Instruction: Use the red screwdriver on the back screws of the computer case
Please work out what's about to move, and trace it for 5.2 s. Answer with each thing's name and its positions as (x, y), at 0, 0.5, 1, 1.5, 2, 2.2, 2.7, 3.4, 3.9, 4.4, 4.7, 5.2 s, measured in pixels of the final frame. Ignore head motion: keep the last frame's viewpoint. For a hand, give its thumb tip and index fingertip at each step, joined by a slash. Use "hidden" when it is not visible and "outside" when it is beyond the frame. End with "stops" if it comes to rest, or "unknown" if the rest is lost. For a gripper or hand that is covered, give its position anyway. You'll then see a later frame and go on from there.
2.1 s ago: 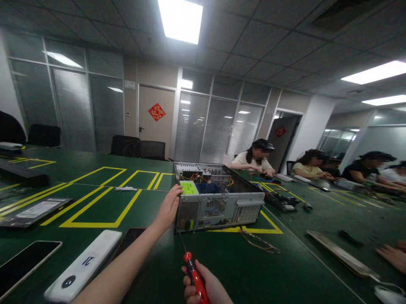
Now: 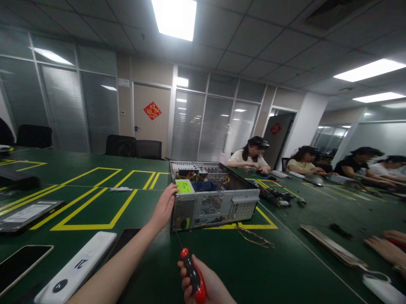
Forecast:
red and black screwdriver: (190, 266) (205, 254) (206, 250) (207, 249) (215, 243) (212, 245) (213, 244) (204, 250) (210, 247) (209, 247) (212, 245) (212, 245)
right hand: (191, 253)/(180, 263) (207, 238)/(197, 246) (208, 236)/(200, 242) (208, 239)/(203, 250) (216, 232)/(211, 240) (211, 234)/(206, 240) (211, 235)/(208, 242) (208, 236)/(197, 242) (211, 233)/(201, 242) (211, 233)/(202, 241) (212, 235)/(209, 243) (213, 233)/(203, 239)

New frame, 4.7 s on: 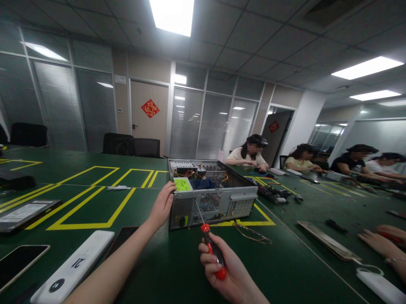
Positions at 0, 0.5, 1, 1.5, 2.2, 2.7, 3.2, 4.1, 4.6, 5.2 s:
red and black screwdriver: (210, 241) (211, 242) (209, 242) (211, 242) (197, 252) (194, 247) (190, 237) (182, 249) (182, 250) (189, 247)
right hand: (210, 232)/(207, 240) (211, 230)/(202, 235) (210, 231)/(205, 238) (212, 230)/(204, 236) (196, 240)/(186, 246) (194, 235)/(184, 240) (193, 253)/(186, 225) (186, 260)/(177, 240) (185, 262)/(177, 240) (197, 243)/(180, 245)

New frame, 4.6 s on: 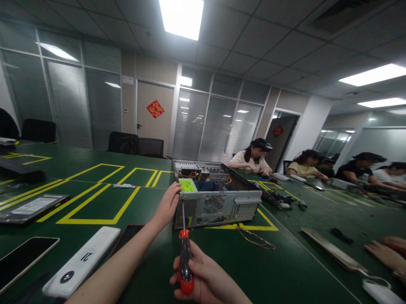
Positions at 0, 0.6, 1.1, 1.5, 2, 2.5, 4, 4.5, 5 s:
red and black screwdriver: (185, 251) (193, 247) (195, 243) (192, 248) (191, 245) (194, 247) (190, 264) stops
right hand: (189, 262)/(180, 240) (201, 245)/(184, 245) (202, 254)/(191, 253) (200, 249)/(183, 243) (199, 267)/(184, 244) (203, 254)/(188, 238) (192, 272)/(183, 264) (188, 266)/(181, 267) (189, 266)/(182, 265)

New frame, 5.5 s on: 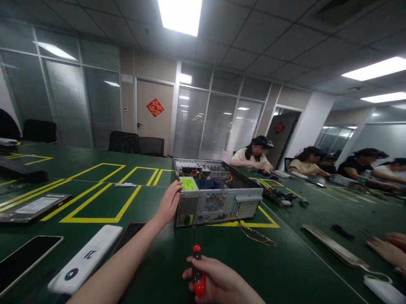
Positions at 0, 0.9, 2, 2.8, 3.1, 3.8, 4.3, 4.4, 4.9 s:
red and black screwdriver: (197, 262) (207, 260) (210, 258) (207, 259) (209, 260) (208, 259) (210, 259) (210, 260) (210, 251)
right hand: (192, 256)/(189, 258) (219, 277)/(204, 249) (219, 281)/(207, 259) (215, 280)/(205, 265) (212, 283)/(207, 267) (212, 264)/(206, 261) (211, 268)/(211, 265) (212, 270)/(210, 266) (213, 271)/(203, 256)

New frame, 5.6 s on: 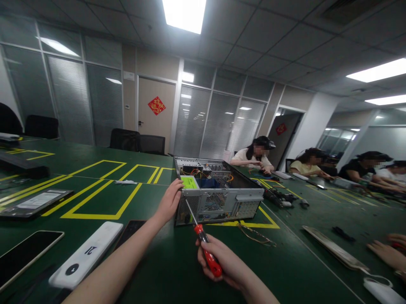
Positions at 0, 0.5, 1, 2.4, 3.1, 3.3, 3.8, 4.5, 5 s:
red and black screwdriver: (203, 240) (190, 242) (193, 243) (197, 244) (200, 241) (199, 242) (202, 241) (213, 261) (214, 262)
right hand: (201, 240)/(198, 244) (197, 232)/(179, 238) (199, 233)/(184, 240) (199, 232)/(188, 237) (202, 229)/(196, 238) (199, 234)/(196, 241) (202, 229)/(191, 233) (212, 249)/(205, 256) (213, 251)/(206, 258)

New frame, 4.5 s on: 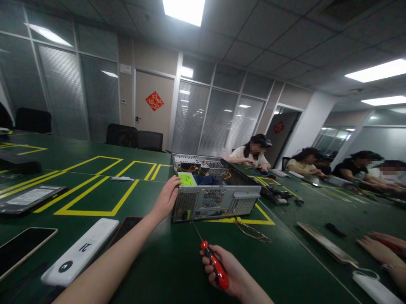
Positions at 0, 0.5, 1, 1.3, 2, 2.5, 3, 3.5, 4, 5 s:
right hand: (209, 245)/(202, 251) (210, 246)/(203, 253) (210, 248)/(203, 256) (210, 248)/(203, 254) (210, 246)/(202, 253) (205, 244)/(201, 253) (209, 247)/(207, 254) (209, 248)/(201, 251) (209, 249)/(205, 255) (209, 249)/(208, 259)

